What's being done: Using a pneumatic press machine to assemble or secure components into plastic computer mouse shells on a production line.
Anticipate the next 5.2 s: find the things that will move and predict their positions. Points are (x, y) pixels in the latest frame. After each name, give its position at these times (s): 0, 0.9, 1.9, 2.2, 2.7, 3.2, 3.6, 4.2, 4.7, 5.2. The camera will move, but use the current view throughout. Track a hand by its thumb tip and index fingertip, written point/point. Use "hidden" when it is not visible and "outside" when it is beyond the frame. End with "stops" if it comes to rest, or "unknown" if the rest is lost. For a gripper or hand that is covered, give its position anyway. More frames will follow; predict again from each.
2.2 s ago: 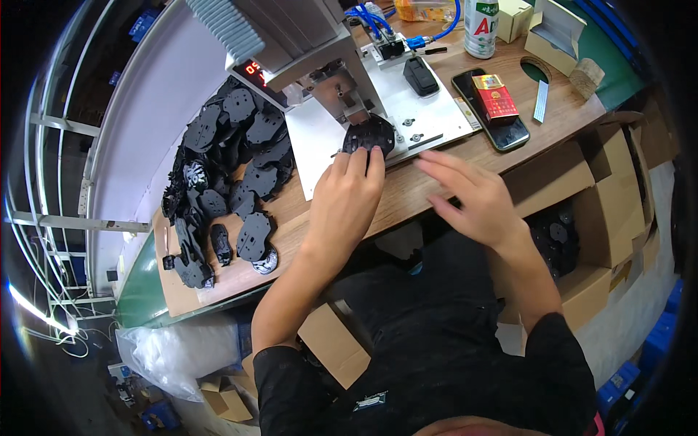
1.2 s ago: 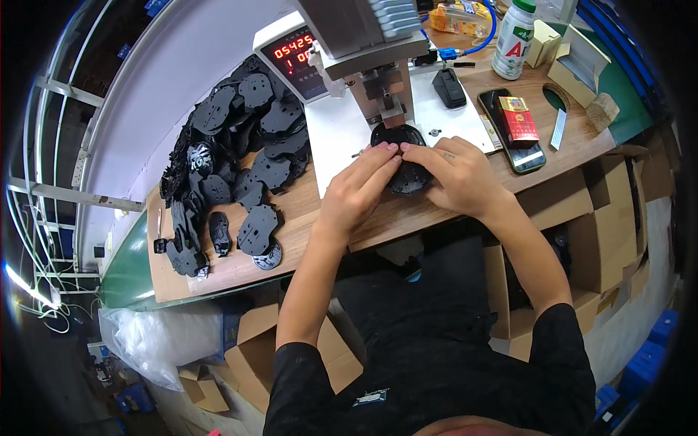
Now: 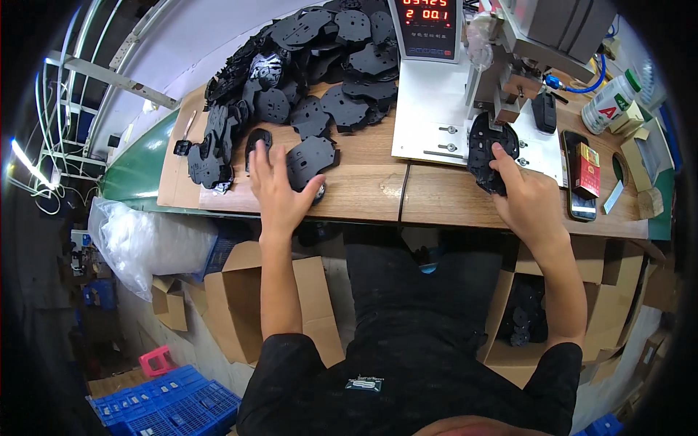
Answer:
black plastic mouse shell: (492, 153) (486, 150) (556, 326) hidden hidden hidden hidden hidden hidden hidden
black plastic mouse shell: (311, 160) (359, 182) (493, 152) (495, 154) (486, 150) (493, 151) (493, 151) (489, 153) (570, 322) hidden
black plastic mouse shell: (316, 193) (316, 193) (316, 193) (316, 193) (316, 193) (296, 175) (336, 192) (375, 188) (503, 154) (495, 154)
left hand: (315, 172)/(279, 146) (339, 186)/(339, 171) (470, 161)/(483, 156) (466, 166)/(487, 158) (461, 169)/(477, 157) (311, 187)/(302, 171) (333, 219)/(339, 190) (345, 201)/(359, 191) (466, 165)/(483, 156) (452, 166)/(479, 159)
right hand: (499, 189)/(497, 149) (493, 185)/(496, 159) (550, 321)/(558, 316) (546, 292)/(553, 282) (483, 191)/(483, 152) (499, 190)/(495, 151) (494, 192)/(493, 160) (491, 188)/(496, 165) (564, 314)/(571, 307) (512, 229)/(525, 192)

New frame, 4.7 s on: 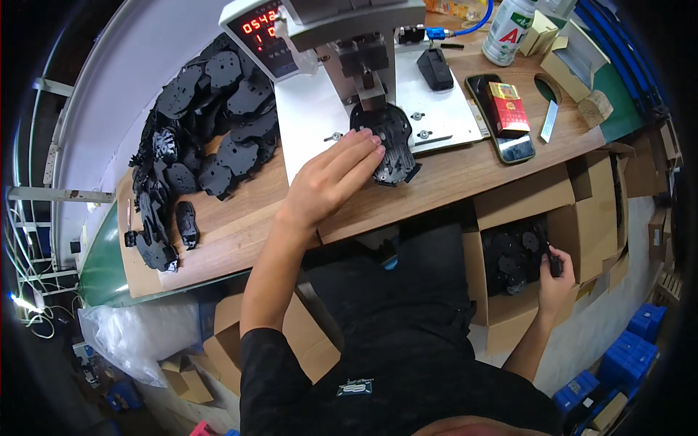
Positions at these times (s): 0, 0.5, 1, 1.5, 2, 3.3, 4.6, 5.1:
black plastic mouse shell: (217, 178) (217, 178) (217, 178) (233, 207) (283, 222) (380, 137) (386, 141) (380, 143)
black plastic mouse shell: hidden hidden hidden hidden hidden hidden (233, 226) (205, 199)
left hand: (364, 165)/(377, 149) (355, 170)/(375, 154) (277, 172)/(263, 145) (239, 223)/(207, 221) (284, 238)/(273, 243) (381, 162)/(396, 143) (253, 237)/(230, 221) (228, 233)/(230, 199)
right hand: (542, 255)/(547, 245) (439, 207)/(436, 166) (410, 176)/(394, 144) (412, 176)/(396, 143) (400, 181)/(390, 149) (503, 212)/(509, 195) (416, 172)/(392, 140) (403, 174)/(389, 143)

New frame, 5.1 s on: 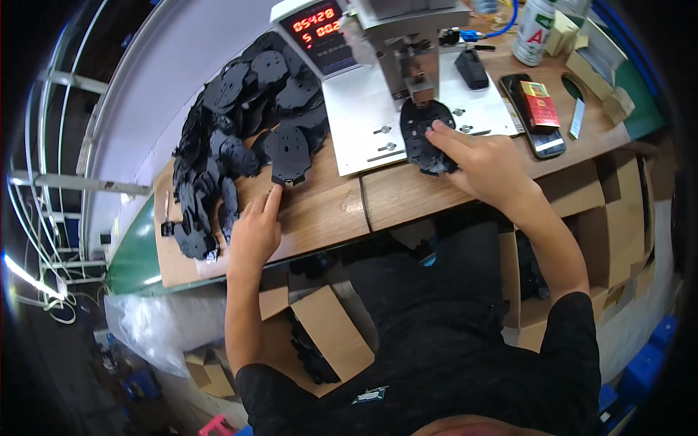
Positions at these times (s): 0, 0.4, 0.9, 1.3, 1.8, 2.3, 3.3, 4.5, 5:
black plastic mouse shell: (428, 136) (426, 134) (570, 238) hidden hidden hidden hidden hidden hidden
black plastic mouse shell: (253, 186) (228, 154) (424, 145) (430, 133) (421, 133) (429, 137) (429, 135) hidden hidden
black plastic mouse shell: (288, 153) (288, 153) (288, 153) (288, 153) (288, 153) (311, 193) (349, 208) (419, 140) (448, 123)
left hand: (273, 221)/(277, 188) (237, 167)/(233, 143) (420, 179)/(425, 172) (420, 159)/(432, 149) (406, 161)/(425, 145) (318, 221)/(295, 221) (335, 230)/(340, 220) (410, 158)/(426, 144) (394, 173)/(391, 145)
right hand: (448, 167)/(435, 137) (446, 161)/(437, 134) (566, 249)/(573, 235) (546, 234)/(549, 222) (441, 174)/(426, 132) (446, 173)/(434, 140) (443, 170)/(434, 140) (535, 207)/(538, 189) (472, 154)/(449, 134)

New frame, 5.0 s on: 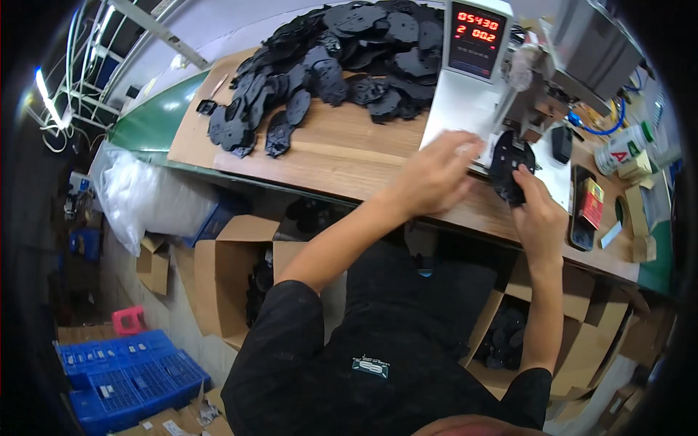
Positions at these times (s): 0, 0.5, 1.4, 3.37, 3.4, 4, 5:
black plastic mouse shell: (278, 134) (299, 160) (351, 175) (511, 168) (511, 168) (501, 164) hidden
black plastic mouse shell: (298, 107) (298, 107) (298, 107) (296, 107) (296, 107) (312, 124) (517, 167)
left hand: (458, 177)/(474, 153) (301, 190)/(289, 168) (344, 184)/(340, 173) (304, 109)/(278, 116) (305, 108)/(279, 115) (296, 124)/(294, 111) (472, 175)/(490, 167)
right hand: (525, 201)/(519, 174) (526, 203)/(522, 177) (511, 202)/(512, 176) (510, 202)/(513, 172) (510, 202)/(513, 172) (496, 202)/(505, 173) (543, 313)/(556, 302)

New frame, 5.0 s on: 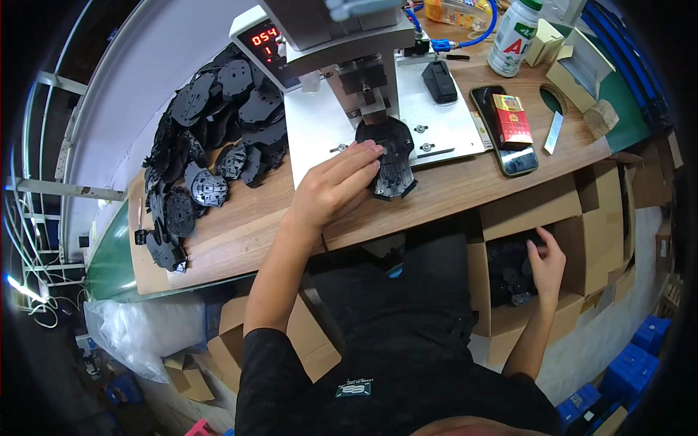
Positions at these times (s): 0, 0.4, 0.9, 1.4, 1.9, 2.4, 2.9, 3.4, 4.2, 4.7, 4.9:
black plastic mouse shell: (387, 156) (385, 155) (385, 156) (379, 156) (384, 153) (549, 259) hidden hidden hidden hidden hidden
black plastic mouse shell: (207, 187) (207, 187) (238, 218) (276, 246) (296, 224) (387, 153) (381, 157) (382, 155) (380, 154) (379, 154) (456, 184)
black plastic mouse shell: (231, 161) (231, 161) (231, 161) (231, 161) (231, 161) (231, 161) (231, 161) (231, 161) (268, 245) (283, 236) (362, 197)
left hand: (361, 182)/(370, 166) (367, 183)/(378, 161) (263, 240)/(240, 218) (279, 268)/(281, 251) (286, 236)/(288, 226) (370, 175)/(387, 158) (362, 178)/(383, 160) (304, 173)/(302, 146) (276, 274)/(272, 256) (277, 248)/(278, 239) (343, 217)/(357, 200)
right hand: (529, 247)/(537, 228) (413, 192)/(396, 159) (416, 190)/(400, 161) (404, 190)/(394, 163) (405, 184)/(397, 155) (541, 267)/(548, 251) (455, 230)/(452, 188) (409, 189)/(394, 152) (410, 191)/(394, 159) (409, 183)/(399, 152) (465, 199)/(459, 170)

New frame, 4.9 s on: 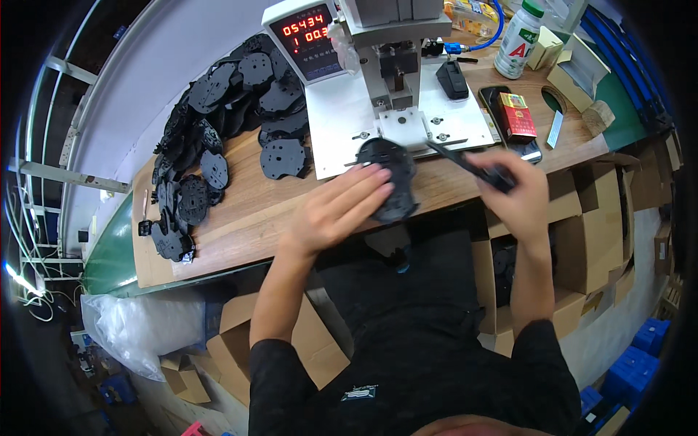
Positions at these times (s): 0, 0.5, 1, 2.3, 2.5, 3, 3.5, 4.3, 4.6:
black plastic mouse shell: (474, 168) (538, 254) hidden hidden hidden hidden hidden hidden hidden
black plastic mouse shell: (387, 178) (408, 141) (404, 141) (405, 142) (406, 142) (516, 215) hidden hidden hidden
black plastic mouse shell: (284, 158) (284, 158) (284, 158) (309, 195) (308, 206) (408, 163) (410, 142) stops
black plastic mouse shell: hidden hidden hidden hidden hidden hidden hidden (280, 155) (277, 207)
black plastic mouse shell: hidden hidden hidden (281, 139) (281, 139) (281, 139) (281, 139) (281, 139) (290, 173)
left hand: (366, 199)/(382, 182) (395, 164)/(409, 146) (391, 165)/(406, 147) (288, 212)/(295, 199) (292, 227)/(307, 209) (382, 186)/(395, 170) (386, 162)/(408, 148) (289, 184)/(278, 160) (295, 221)/(285, 202)
right hand: (480, 185)/(475, 159) (534, 259)/(544, 244) (425, 187)/(417, 144) (428, 173)/(419, 150) (432, 177)/(418, 148) (516, 231)/(520, 209) (520, 238)/(526, 219) (426, 178)/(412, 147) (427, 177)/(413, 146)

